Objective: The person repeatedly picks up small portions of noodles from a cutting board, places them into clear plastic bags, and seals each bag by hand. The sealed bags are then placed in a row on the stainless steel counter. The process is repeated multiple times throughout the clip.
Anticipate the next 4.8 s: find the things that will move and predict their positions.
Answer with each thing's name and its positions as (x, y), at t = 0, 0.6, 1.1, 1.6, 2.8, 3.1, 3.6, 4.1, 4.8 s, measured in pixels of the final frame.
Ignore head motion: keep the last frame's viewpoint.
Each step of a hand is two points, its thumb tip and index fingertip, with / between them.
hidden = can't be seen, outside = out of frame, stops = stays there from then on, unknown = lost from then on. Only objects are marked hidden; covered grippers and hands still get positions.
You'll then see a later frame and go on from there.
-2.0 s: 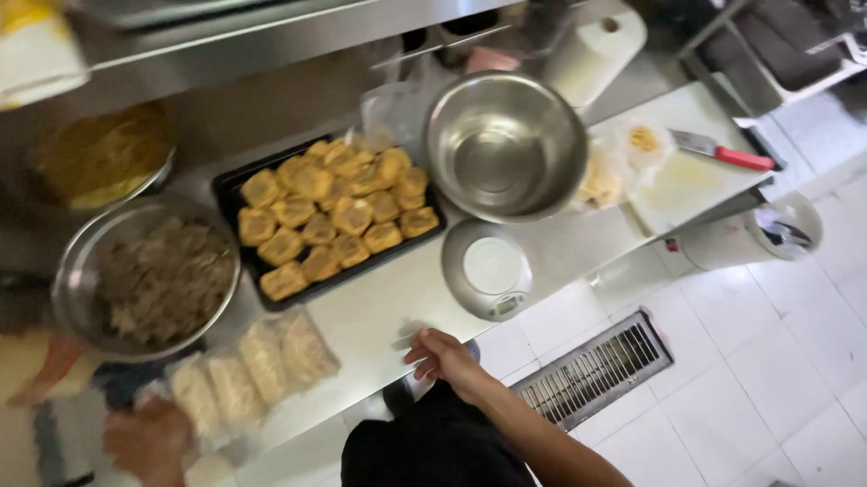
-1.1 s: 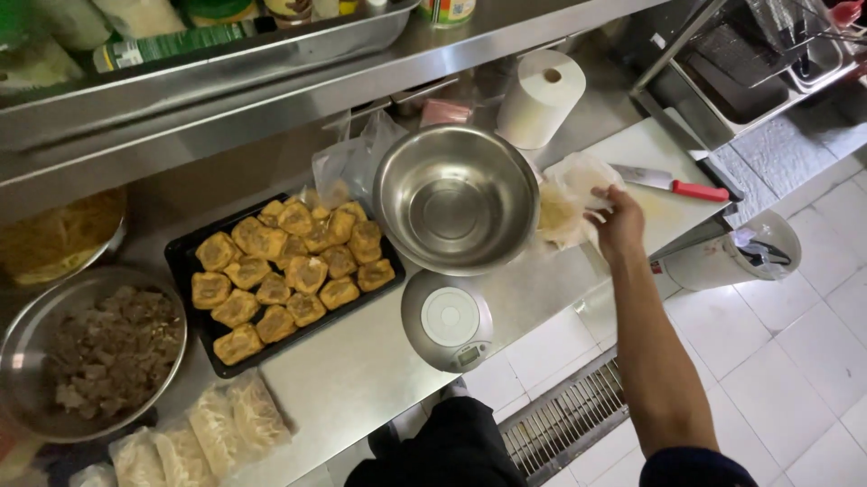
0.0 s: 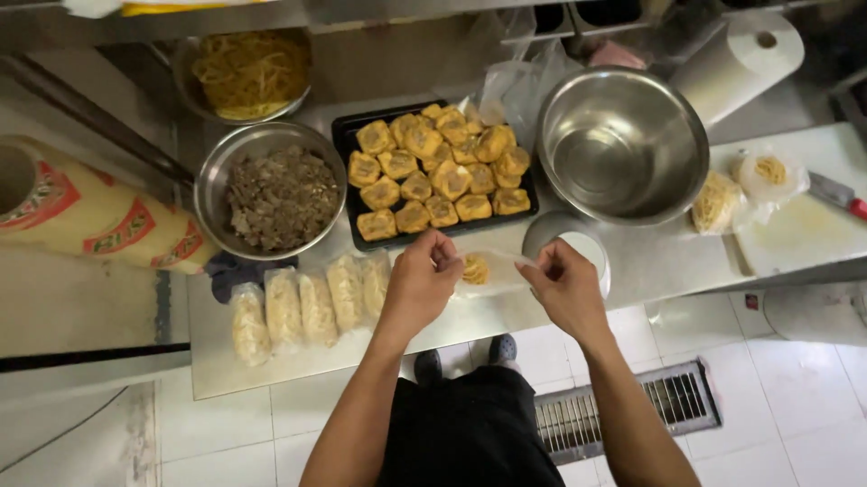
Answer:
clear plastic bag of noodles: (484, 272) (485, 264) (491, 260) (495, 255) (514, 230) (514, 225) (493, 211) (468, 214) (482, 256)
left hand: (456, 262)/(451, 259) (455, 244)/(458, 245) (458, 244)/(471, 243) (460, 247)/(465, 231) (463, 205)/(468, 205) (476, 189)/(477, 191) (479, 161)/(490, 160) (449, 221)/(458, 233) (470, 261)/(466, 267)
right hand: (522, 265)/(539, 269) (543, 259)/(542, 252) (536, 252)/(540, 248) (524, 266)/(541, 262) (563, 232)/(569, 230) (567, 233)/(581, 225) (487, 247)/(490, 229) (492, 239)/(487, 246) (497, 269)/(500, 279)

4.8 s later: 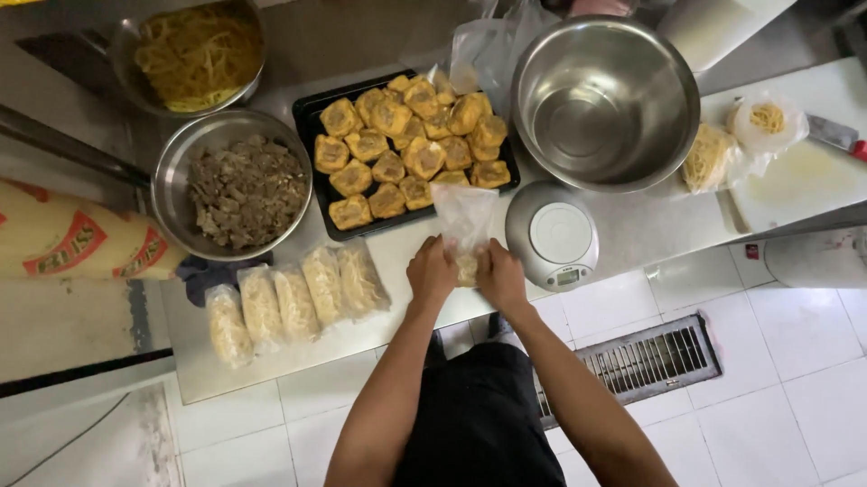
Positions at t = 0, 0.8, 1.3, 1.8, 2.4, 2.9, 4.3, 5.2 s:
clear plastic bag of noodles: (465, 238) (435, 223) (466, 240) (460, 217) (468, 224) (458, 241) (451, 250) (431, 248)
left hand: (453, 244)/(450, 250) (422, 232)/(422, 233) (422, 225)/(427, 224) (441, 239)/(440, 251) (451, 239)/(446, 242) (452, 240)/(448, 255) (436, 246)/(414, 233) (396, 234)/(392, 246)
right hand: (481, 250)/(486, 260) (475, 239)/(484, 244) (427, 249)/(449, 234) (468, 243)/(465, 239) (467, 238)/(482, 255) (472, 244)/(479, 252) (450, 276)/(453, 282) (448, 257)/(441, 264)

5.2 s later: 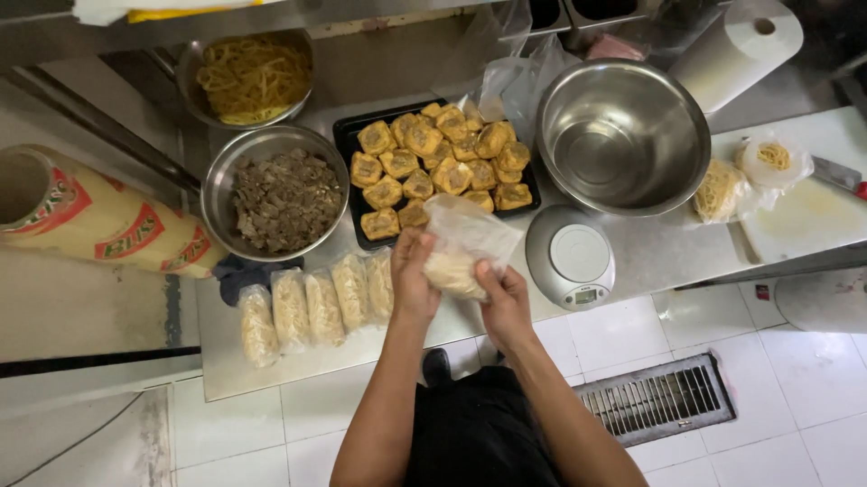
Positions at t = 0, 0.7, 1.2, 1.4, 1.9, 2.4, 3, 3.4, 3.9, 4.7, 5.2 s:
clear plastic bag of noodles: (463, 252) (481, 250) (487, 249) (502, 249) (551, 242) (563, 233) (525, 253) (526, 254) (492, 248) (395, 271) (415, 273)
left hand: (433, 237)/(427, 247) (476, 236)/(468, 240) (463, 236)/(466, 231) (474, 231)/(477, 230) (503, 226)/(499, 250) (554, 234)/(497, 222) (518, 233)/(477, 228) (522, 237)/(491, 233) (518, 246)/(495, 229) (393, 241)/(380, 236) (403, 269)/(397, 245)
right hand: (478, 261)/(471, 268) (501, 259)/(493, 261) (513, 250)/(505, 239) (529, 245)/(523, 234) (577, 258)/(549, 238) (575, 256)/(577, 236) (557, 249)/(552, 279) (563, 253)/(561, 254) (518, 243)/(491, 221) (444, 263)/(440, 251) (421, 281)/(425, 274)

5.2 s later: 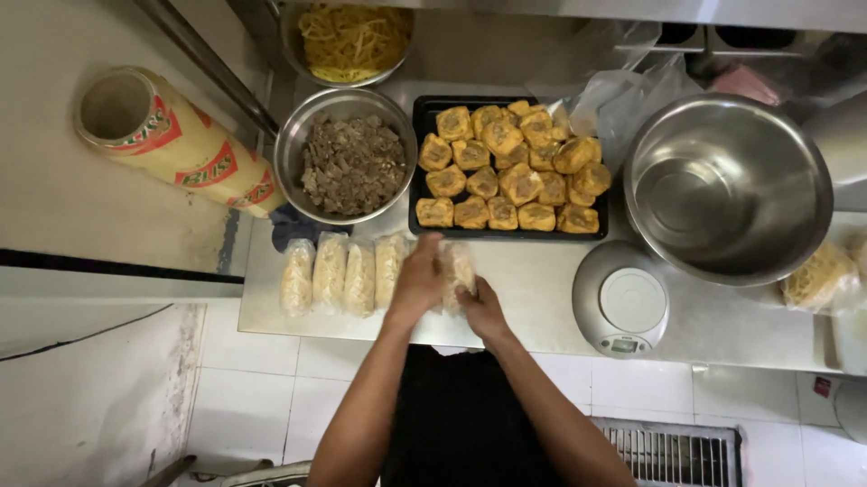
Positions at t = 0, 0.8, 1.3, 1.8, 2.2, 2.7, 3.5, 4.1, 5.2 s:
clear plastic bag of noodles: (859, 252) (859, 252) outside (731, 267) (582, 281) (550, 307) (553, 279) (563, 279) (569, 287)
left hand: (446, 269)/(447, 243) (449, 287)/(453, 263) (454, 312)/(462, 300) (576, 319)/(579, 316) (544, 262)/(559, 274) (542, 281)/(534, 297) (527, 274)/(525, 272) (529, 259)/(545, 249) (531, 264)/(537, 265)
right hand: (460, 282)/(466, 275) (546, 334)/(545, 322) outside unknown

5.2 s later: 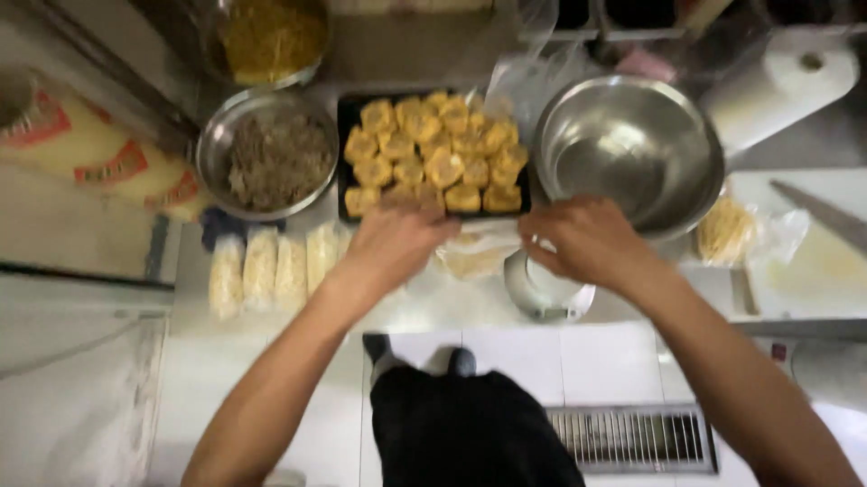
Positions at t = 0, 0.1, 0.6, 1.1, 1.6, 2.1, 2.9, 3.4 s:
clear plastic bag of noodles: (477, 252) (477, 253) (482, 215) (444, 185) (468, 201) (478, 213) (443, 214) (461, 242)
left hand: (436, 231)/(443, 231) (435, 230)/(437, 225) (446, 205)/(483, 198) (442, 236)/(445, 236) (431, 225)/(434, 237) (425, 228)/(427, 242) (432, 215)/(428, 211) (442, 244)/(448, 245)
right hand: (527, 241)/(532, 232) (533, 237)/(538, 232) (475, 274)/(495, 213) (473, 214)/(475, 210) (485, 229)/(479, 241) (492, 232)/(493, 234) (469, 231)/(465, 243) (479, 252)/(476, 255)

